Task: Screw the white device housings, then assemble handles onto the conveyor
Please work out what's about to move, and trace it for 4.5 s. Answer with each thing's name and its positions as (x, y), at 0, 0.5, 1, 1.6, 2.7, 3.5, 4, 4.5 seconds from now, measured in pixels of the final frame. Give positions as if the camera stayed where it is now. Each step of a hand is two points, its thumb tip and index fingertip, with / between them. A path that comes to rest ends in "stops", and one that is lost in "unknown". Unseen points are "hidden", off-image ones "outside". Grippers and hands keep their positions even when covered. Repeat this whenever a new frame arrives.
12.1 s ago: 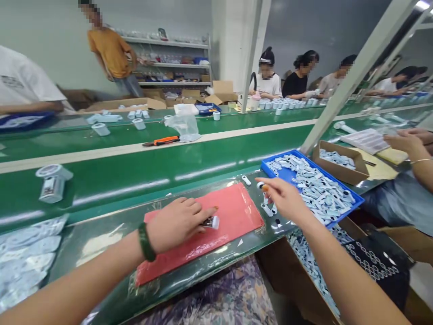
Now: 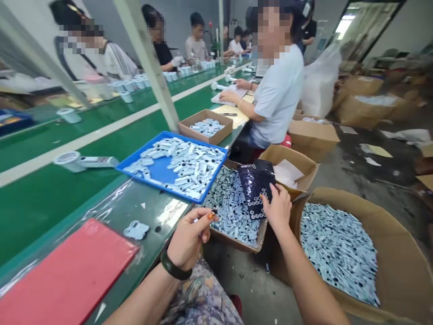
small white handle cover: (198, 221) (96, 304) outside outside outside outside (36, 322) (49, 323)
left hand: (214, 211)/(212, 217) (133, 276)/(141, 271) outside outside outside outside outside outside
right hand: (259, 193)/(261, 187) (149, 263)/(146, 267) outside outside outside outside (49, 317)/(48, 313) outside/(48, 319)

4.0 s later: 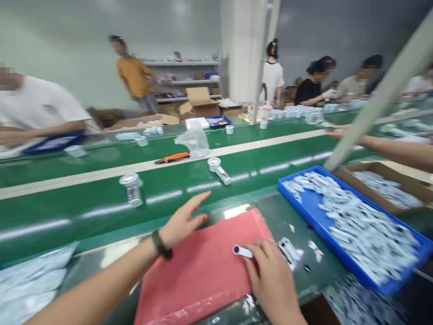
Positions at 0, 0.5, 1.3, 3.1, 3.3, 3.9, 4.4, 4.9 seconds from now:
white device housing with round head: (133, 189) (151, 190) (190, 266) hidden (230, 196) stops
small white handle cover: (243, 252) (247, 260) (216, 260) hidden hidden hidden hidden hidden
small white handle cover: (287, 253) (287, 253) (287, 253) (290, 240) (303, 242) (296, 275) (295, 282) (428, 174)
left hand: (204, 212)/(211, 191) (149, 194)/(152, 189) (211, 262)/(215, 259) unknown
right hand: (250, 258)/(246, 252) (249, 264)/(245, 256) (219, 263)/(218, 261) (296, 246)/(293, 245) (301, 244)/(295, 245) (292, 277)/(286, 284) (290, 284)/(279, 292) (408, 176)/(408, 175)

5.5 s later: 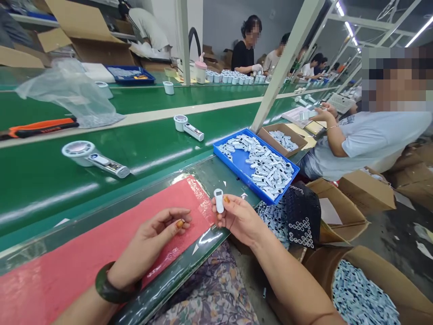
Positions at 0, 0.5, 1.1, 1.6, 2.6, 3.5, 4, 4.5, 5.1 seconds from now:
small white handle cover: (219, 200) (218, 207) (199, 218) (268, 240) hidden (289, 225) (286, 222) (284, 219) (276, 233)
black sheet of round stickers: (302, 218) (302, 218) (302, 218) (316, 207) (299, 216) (295, 223) (311, 216) (300, 209) (296, 236)
left hand: (185, 218)/(189, 213) (187, 219)/(191, 214) (203, 211)/(212, 208) (289, 249)/(274, 245) (284, 224)/(281, 226) (304, 235)/(294, 232) (312, 230)/(301, 228) (298, 227)/(288, 225) (286, 244)/(282, 233)
right hand: (221, 198)/(212, 205) (220, 206)/(215, 213) (205, 213)/(196, 225) (305, 224)/(302, 221) (304, 227)/(303, 226) (298, 233)/(297, 228) (331, 236)/(326, 234) (318, 222)/(314, 222) (318, 241)/(315, 242)

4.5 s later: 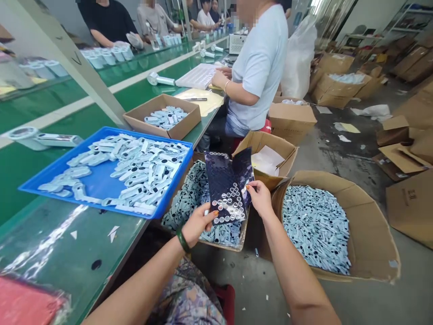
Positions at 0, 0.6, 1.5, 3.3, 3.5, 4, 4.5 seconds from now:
small white handle cover: (206, 213) (200, 238) hidden outside hidden hidden outside
black sheet of round stickers: (224, 188) (227, 221) (212, 224) stops
left hand: (223, 213)/(216, 215) (212, 244)/(208, 232) unknown
right hand: (248, 187)/(248, 187) (247, 211)/(247, 212) unknown

